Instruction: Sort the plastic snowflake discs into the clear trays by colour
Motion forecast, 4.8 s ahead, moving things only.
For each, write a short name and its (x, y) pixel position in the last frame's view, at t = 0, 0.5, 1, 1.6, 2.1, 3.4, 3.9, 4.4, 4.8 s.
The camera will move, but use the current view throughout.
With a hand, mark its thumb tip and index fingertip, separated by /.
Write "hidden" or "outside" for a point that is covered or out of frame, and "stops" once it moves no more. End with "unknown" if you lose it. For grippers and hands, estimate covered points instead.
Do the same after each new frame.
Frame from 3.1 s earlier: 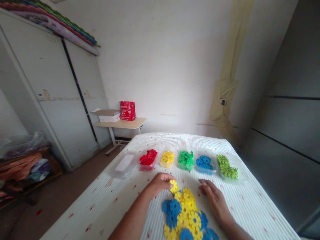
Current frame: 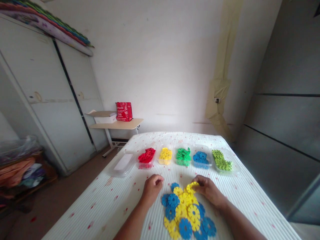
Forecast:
yellow snowflake discs: (192, 187) (187, 183) hidden hidden hidden hidden hidden hidden hidden
yellow snowflake discs: (178, 191) (178, 191) (178, 191) (178, 191) (176, 192) (182, 194) (180, 196) (170, 178) (165, 153)
left hand: (161, 183)/(164, 182) (160, 183)/(164, 182) (160, 183)/(163, 181) (177, 194)/(177, 186) (174, 197)/(174, 191) (177, 200)/(179, 195) (178, 203)/(183, 195) (169, 179)/(169, 178) (164, 155)/(165, 149)
right hand: (193, 187)/(195, 187) (185, 182)/(189, 182) (179, 160)/(177, 158) (200, 184)/(198, 187) (200, 184)/(198, 188) (195, 189)/(195, 192) (190, 191)/(191, 193) (195, 185)/(195, 190) (196, 185)/(195, 189)

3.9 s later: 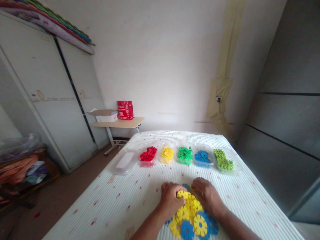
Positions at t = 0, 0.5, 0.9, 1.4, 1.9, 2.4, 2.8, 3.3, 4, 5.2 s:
yellow snowflake discs: (182, 195) (172, 176) (167, 152) hidden hidden hidden hidden hidden hidden hidden
blue snowflake disc: (186, 187) (186, 187) (186, 187) (186, 187) (188, 186) (171, 199) (173, 196) (190, 169) hidden hidden
yellow snowflake disc: hidden hidden hidden hidden hidden hidden hidden (182, 196) (182, 196) (168, 147)
left hand: (180, 201)/(185, 193) (171, 178)/(171, 177) (166, 154)/(167, 148) (159, 182)/(164, 182) (161, 181)/(164, 181) (160, 181)/(164, 179) (161, 181)/(164, 180) (160, 181)/(164, 180) (175, 193)/(176, 188) (169, 149)/(167, 148)
right hand: (192, 189)/(193, 192) (198, 184)/(197, 189) (198, 183)/(196, 188) (190, 185)/(188, 182) (190, 188)/(188, 186) (175, 206)/(168, 201) (178, 204)/(173, 199) (193, 169)/(192, 168) (209, 181)/(208, 187) (208, 181)/(208, 186)

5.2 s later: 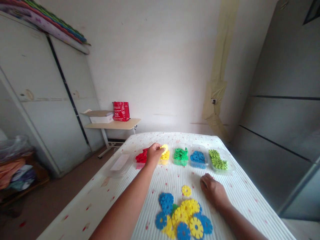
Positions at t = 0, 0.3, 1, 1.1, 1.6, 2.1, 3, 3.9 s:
blue snowflake disc: (168, 206) (168, 206) (165, 203) (166, 203) (182, 172) hidden hidden hidden
yellow snowflake disc: (186, 191) (186, 191) (186, 191) (186, 191) (186, 191) (186, 191) (183, 200) (186, 207)
left hand: (165, 150)/(163, 149) (162, 162)/(164, 160) (157, 180)/(160, 180) (157, 180)/(160, 180) (156, 180)/(160, 180) (158, 182)/(162, 181) (181, 199)/(186, 195) (184, 214)/(190, 206)
right hand: (203, 181)/(203, 186) (203, 181)/(202, 187) (167, 210)/(164, 197) (167, 212)/(165, 201) (184, 172)/(183, 173) (204, 180)/(203, 185) stops

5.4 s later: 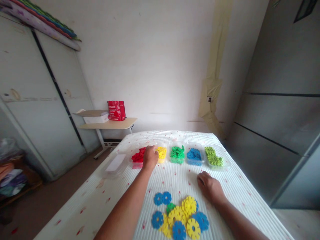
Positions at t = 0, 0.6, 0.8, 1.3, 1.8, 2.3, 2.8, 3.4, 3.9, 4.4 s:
green snowflake disc: (170, 208) (170, 208) (170, 208) (172, 208) (179, 155) hidden hidden hidden hidden hidden
blue snowflake disc: (166, 198) (166, 198) (166, 198) (166, 198) (166, 198) (166, 198) (161, 197) (198, 150) hidden hidden
blue snowflake disc: (158, 199) (158, 199) (158, 199) (158, 199) (158, 199) (158, 199) (157, 199) (197, 151) hidden hidden
left hand: (156, 152)/(159, 147) (149, 182)/(155, 180) (150, 182)/(155, 180) (150, 182)/(155, 180) (150, 182)/(155, 180) (149, 182)/(155, 180) (148, 181)/(154, 177) (148, 181)/(154, 178) (171, 197)/(172, 195) (180, 220)/(178, 207)
right hand: (200, 179)/(199, 183) (199, 183)/(196, 186) (186, 194)/(183, 196) (177, 207)/(173, 204) (177, 158)/(177, 155) (184, 186)/(181, 189) (160, 201)/(161, 193) (197, 148)/(197, 146) (203, 182)/(202, 188) (202, 182)/(202, 186)

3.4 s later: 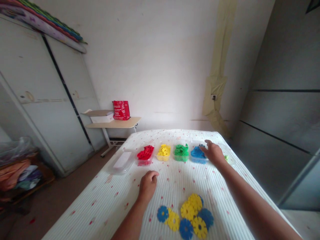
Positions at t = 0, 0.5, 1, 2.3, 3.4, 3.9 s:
yellow snowflake discs: (187, 211) (187, 211) (185, 206) (164, 146) hidden hidden
blue snowflake disc: (202, 201) (202, 201) (202, 201) (202, 201) (201, 201) (199, 187)
left hand: (154, 177)/(159, 176) (176, 193)/(177, 192) (185, 215)/(183, 204) (164, 147)/(164, 144) (155, 183)/(159, 182) (155, 183)/(159, 182)
right hand: (202, 146)/(201, 145) (208, 180)/(207, 185) (207, 180)/(206, 184) (207, 179)/(207, 184) (204, 211)/(195, 196) (204, 194)/(195, 184)

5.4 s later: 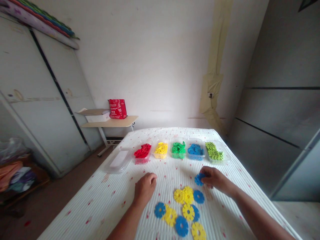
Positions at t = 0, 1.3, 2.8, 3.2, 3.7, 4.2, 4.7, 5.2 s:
blue snowflake disc: (160, 210) (161, 210) hidden (188, 158) hidden hidden hidden hidden
blue snowflake disc: (198, 197) (198, 197) (201, 197) (189, 159) hidden hidden hidden hidden
yellow snowflake discs: (187, 195) (187, 195) (187, 195) (187, 195) (187, 195) (189, 193) (189, 187) (190, 183)
left hand: (153, 180)/(156, 180) (158, 217)/(164, 198) (198, 196)/(199, 193) (188, 158)/(189, 158) (175, 164)/(180, 159) (156, 180)/(161, 179) stops
right hand: (202, 180)/(202, 178) (203, 173)/(201, 177) (203, 173)/(202, 176) (203, 173)/(201, 176) (204, 173)/(202, 177) (188, 196)/(188, 188) (191, 185)/(193, 185) (191, 179)/(194, 181)

